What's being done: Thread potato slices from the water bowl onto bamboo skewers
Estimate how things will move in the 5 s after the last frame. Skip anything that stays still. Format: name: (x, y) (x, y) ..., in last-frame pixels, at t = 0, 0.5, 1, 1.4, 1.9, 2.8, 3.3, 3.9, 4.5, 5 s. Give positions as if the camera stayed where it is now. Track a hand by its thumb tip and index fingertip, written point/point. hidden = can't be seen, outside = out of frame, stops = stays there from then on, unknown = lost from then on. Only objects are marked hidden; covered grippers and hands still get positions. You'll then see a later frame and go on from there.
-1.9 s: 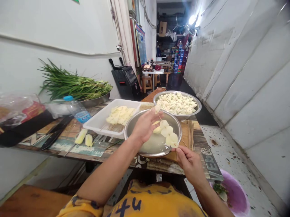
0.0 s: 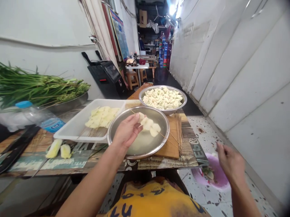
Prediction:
bamboo skewer loaded with potato slices: (149, 124) (152, 130) (153, 134) (153, 132) (153, 131) (152, 131) (154, 131) (154, 130) (152, 134) (152, 133)
left hand: (141, 115)/(142, 115) (148, 119)/(148, 121) (148, 121)/(149, 124) (146, 120)/(148, 123) (144, 118)/(147, 121) (142, 117)/(145, 119) (153, 124)/(154, 125) (154, 124)/(154, 125) (144, 117)/(147, 120) (143, 117)/(146, 119)
right hand: (216, 143)/(215, 150) (164, 148)/(164, 154) (165, 150)/(161, 154) (167, 148)/(167, 158) (168, 148)/(166, 159) (166, 149)/(161, 147) (164, 147)/(161, 153) (164, 146)/(160, 150) (164, 149)/(162, 157) (165, 151)/(163, 154)

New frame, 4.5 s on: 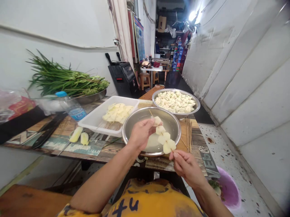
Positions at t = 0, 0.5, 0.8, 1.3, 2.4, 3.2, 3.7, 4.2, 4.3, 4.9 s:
bamboo skewer loaded with potato slices: (163, 136) (163, 135) (166, 133) (165, 133) (178, 127) (178, 129) stops
whole peeled potato: hidden hidden hidden hidden (156, 125) (158, 124) (150, 119) (138, 125) (138, 125) (144, 132)
left hand: (158, 118)/(160, 121) (158, 118)/(160, 120) (157, 117)/(158, 116) (167, 126)/(167, 129) (150, 152)/(156, 144) (155, 136)/(162, 126) (153, 128)/(156, 127) (143, 138)/(145, 138) (143, 140)/(145, 139) (156, 144)/(159, 135)
right hand: (174, 153)/(171, 160) (174, 155)/(171, 158) (177, 150)/(174, 156) (174, 156)/(169, 154) (188, 146)/(183, 152) stops

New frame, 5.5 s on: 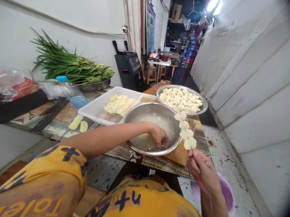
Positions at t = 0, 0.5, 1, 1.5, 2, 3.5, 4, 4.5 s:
bamboo skewer loaded with potato slices: (186, 131) (182, 131) (171, 137) (170, 136) (170, 135) (170, 135) (171, 133) (170, 131)
thin potato slice: hidden (162, 123) (156, 110) (157, 110) (158, 111) (159, 111) (160, 113) (161, 113)
left hand: (158, 148)/(164, 149) (160, 127)/(157, 127) (156, 110)/(154, 109) (156, 110)/(155, 110) (157, 111)/(157, 113) (157, 109)/(155, 110) (156, 111)/(155, 111) (158, 112)/(156, 111)
right hand: (193, 151)/(189, 156) (190, 150)/(186, 156) (181, 155)/(177, 160) (180, 154)/(176, 160) (181, 153)/(177, 161) (181, 154)/(178, 157) (182, 156)/(178, 154) (181, 156)/(178, 153)

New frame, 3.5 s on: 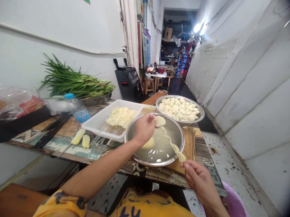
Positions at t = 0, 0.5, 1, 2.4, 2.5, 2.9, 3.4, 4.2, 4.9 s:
bamboo skewer loaded with potato slices: (172, 143) (172, 141) (171, 140) (173, 140) (173, 140) (149, 121) (123, 116) stops
thin bamboo skewer: hidden hidden hidden hidden hidden hidden hidden (192, 149) (209, 136)
whole peeled potato: (146, 143) (146, 143) (146, 143) (146, 143) (146, 143) (144, 140) (142, 138) (149, 141) (152, 127)
thin potato slice: (160, 121) (160, 122) (162, 123) (166, 124) (165, 123) (136, 112) hidden hidden hidden
left hand: (158, 119)/(156, 120) (157, 121)/(156, 121) (159, 121)/(157, 120) (168, 124)/(163, 127) (166, 123)/(162, 126) (158, 150)/(156, 147) (159, 149)/(160, 149) (144, 148)/(152, 137) (164, 133)/(167, 134)
right hand: (184, 163)/(181, 167) (186, 165)/(181, 163) (184, 165)/(181, 162) (184, 162)/(182, 166) (184, 163)/(182, 165) (158, 128)/(159, 133) (162, 127)/(158, 128) (195, 150)/(195, 154) (203, 143)/(203, 145)

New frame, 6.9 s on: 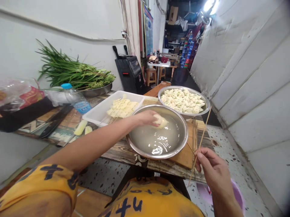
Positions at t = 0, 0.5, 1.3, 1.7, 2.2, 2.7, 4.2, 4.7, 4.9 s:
thin bamboo skewer: (199, 146) (191, 153) (175, 139) (175, 139) (176, 139) (176, 139) (185, 140) (187, 136) (187, 137)
oval potato slice: (157, 119) (164, 112) (162, 109) (163, 108) (163, 110) (164, 111) (180, 127) (185, 127) (185, 128)
left hand: (161, 119)/(162, 119) (164, 109)/(162, 115) (162, 110)/(159, 111) (163, 110)/(160, 111) (162, 110)/(160, 112) (165, 112)/(162, 114) (174, 127)/(171, 134) (166, 141)/(165, 143) (163, 143)/(162, 142)
right hand: (197, 152)/(195, 156) (190, 155)/(190, 162) (180, 149)/(176, 149) (180, 149)/(176, 148) (180, 149)/(176, 148) (182, 146)/(175, 147) (187, 145)/(182, 144) (190, 145)/(186, 143) (190, 146)/(185, 143)

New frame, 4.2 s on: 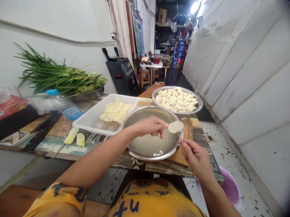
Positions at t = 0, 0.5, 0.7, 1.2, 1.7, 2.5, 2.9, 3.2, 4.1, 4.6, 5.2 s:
thin bamboo skewer: (181, 139) (183, 135) (183, 136) (179, 145) (179, 143) (178, 139) (179, 140) (180, 140) (185, 134) (184, 137) (182, 138)
oval potato slice: (175, 127) (181, 127) (180, 127) (176, 138) (176, 137) (175, 134) (175, 135) (176, 134) (182, 127) (180, 129) (178, 129)
small potato slice: hidden hidden hidden (158, 113) (157, 111) (159, 113) (158, 111) (159, 112) (175, 113) (172, 115) (170, 117)
left hand: (170, 128)/(167, 134) (163, 141)/(162, 144) (160, 144)/(159, 143) (159, 112)/(157, 115) (158, 113)/(157, 115) (160, 110)/(157, 114) (159, 109)/(156, 113) (158, 111)/(153, 111) (164, 135)/(166, 135) (156, 149)/(164, 145) (145, 155)/(150, 157)
right hand: (183, 144)/(178, 144) (186, 144)/(182, 142) (186, 144)/(182, 142) (185, 155)/(181, 154) (185, 151)/(181, 151) (184, 152)/(180, 146) (186, 148)/(178, 149) (187, 150)/(181, 148) (191, 144)/(187, 142) (189, 147)/(185, 144) (188, 146)/(184, 145)

